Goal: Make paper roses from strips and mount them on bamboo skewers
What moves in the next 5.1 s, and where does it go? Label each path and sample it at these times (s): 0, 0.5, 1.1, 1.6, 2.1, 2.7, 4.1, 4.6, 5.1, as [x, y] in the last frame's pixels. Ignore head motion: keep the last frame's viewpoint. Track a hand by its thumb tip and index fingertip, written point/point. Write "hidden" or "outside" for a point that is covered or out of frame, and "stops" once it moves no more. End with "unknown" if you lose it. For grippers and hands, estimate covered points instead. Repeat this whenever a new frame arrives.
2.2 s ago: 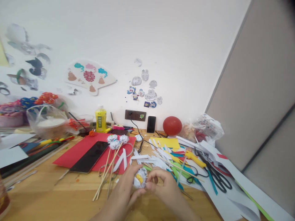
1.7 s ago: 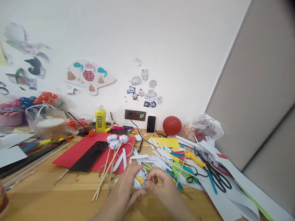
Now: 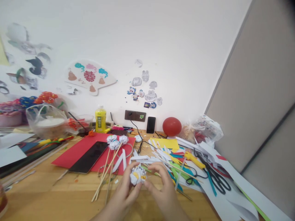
white and yellow paper rose: [138, 176] [139, 177] [138, 177] [139, 178] [140, 179] [140, 179] [144, 175] stops
left hand: [138, 178]/[138, 164] [138, 181]/[137, 164] [138, 182]/[139, 164] [137, 183]/[139, 162] [138, 185]/[139, 163] [136, 187]/[139, 164] [140, 182]/[143, 163] stops
right hand: [145, 182]/[147, 174] [148, 180]/[146, 184] [144, 181]/[145, 186] [146, 178]/[145, 185] [146, 182]/[148, 181] [144, 187]/[148, 179] [148, 179]/[147, 169] [144, 181]/[147, 168] [142, 184]/[144, 167]

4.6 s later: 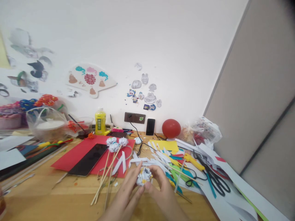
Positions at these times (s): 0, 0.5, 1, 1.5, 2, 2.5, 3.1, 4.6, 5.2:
right hand: [144, 183]/[146, 170] [142, 186]/[144, 169] [144, 187]/[143, 169] [144, 186]/[143, 168] [145, 185]/[143, 167] [150, 176]/[144, 167] [145, 183]/[145, 166] [145, 186]/[145, 168] [148, 184]/[145, 168]

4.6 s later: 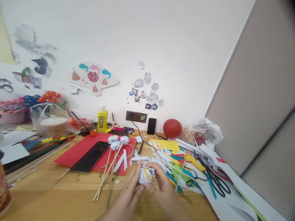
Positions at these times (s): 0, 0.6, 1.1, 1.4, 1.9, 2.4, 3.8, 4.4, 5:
left hand: [140, 183]/[141, 162] [142, 183]/[142, 162] [145, 183]/[147, 163] [145, 183]/[146, 164] [146, 184]/[147, 164] [145, 188]/[146, 164] [145, 184]/[149, 167] [145, 184]/[149, 167] [139, 173]/[142, 159]
right hand: [147, 184]/[146, 166] [150, 182]/[147, 166] [151, 180]/[147, 166] [149, 185]/[148, 166] [150, 187]/[147, 167] [152, 188]/[146, 169] [150, 183]/[146, 170] [151, 183]/[146, 170] [154, 173]/[154, 161]

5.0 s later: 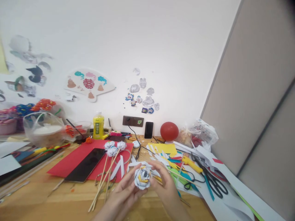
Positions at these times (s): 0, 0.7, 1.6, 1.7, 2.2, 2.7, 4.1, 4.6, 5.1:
white and yellow paper rose: [143, 176] [138, 185] [141, 180] [141, 180] [142, 181] [142, 182] [142, 183] stops
left hand: [135, 179]/[139, 165] [144, 199]/[140, 171] [140, 190]/[143, 170] [140, 190]/[143, 170] [140, 192]/[143, 171] [140, 194]/[143, 172] [142, 193]/[141, 174] [141, 195]/[142, 175] [138, 194]/[143, 177]
right hand: [151, 179]/[150, 165] [146, 183]/[144, 176] [145, 186]/[150, 184] [145, 186]/[151, 184] [146, 191]/[152, 185] [147, 188]/[151, 184] [143, 192]/[148, 183] [144, 197]/[145, 183] [145, 188]/[148, 180]

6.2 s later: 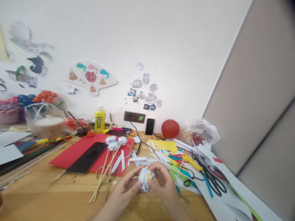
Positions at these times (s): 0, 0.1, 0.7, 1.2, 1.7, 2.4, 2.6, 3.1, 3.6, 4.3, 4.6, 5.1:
white and yellow paper rose: [146, 179] [146, 181] [144, 181] [145, 184] [145, 184] [145, 186] [144, 186] [143, 187] [142, 187] stops
left hand: [143, 181]/[148, 167] [142, 182]/[148, 169] [141, 187]/[144, 172] [141, 193]/[144, 174] [143, 196]/[144, 175] [138, 180]/[150, 175] [139, 178]/[148, 173] [138, 178]/[147, 173] [140, 178]/[149, 175] stops
right hand: [149, 181]/[151, 172] [148, 184]/[149, 174] [148, 187]/[148, 173] [154, 183]/[149, 176] [148, 188]/[149, 178] [153, 177]/[154, 180] [154, 179]/[152, 182] [152, 179]/[151, 181] [151, 181]/[149, 184] [151, 183]/[147, 186] [153, 182]/[151, 184] [149, 179]/[150, 184]

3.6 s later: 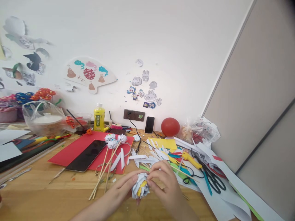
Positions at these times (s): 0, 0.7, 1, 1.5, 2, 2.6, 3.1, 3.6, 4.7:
white and yellow paper rose: [141, 185] [139, 186] [140, 186] [140, 186] [139, 188] [137, 193] [136, 196] [137, 193] [137, 184]
left hand: [139, 176]/[148, 173] [137, 175]/[146, 172] [138, 176]/[147, 172] [138, 176]/[147, 173] [138, 175]/[147, 179] [139, 181]/[145, 191] [138, 185]/[144, 194] [139, 177]/[144, 191] [134, 173]/[143, 174]
right hand: [149, 179]/[147, 182] [150, 181]/[146, 184] [152, 180]/[149, 182] [148, 177]/[149, 182] [147, 186]/[147, 172] [141, 188]/[142, 180] [140, 189]/[140, 184] [146, 182]/[145, 177] [145, 181]/[143, 185]

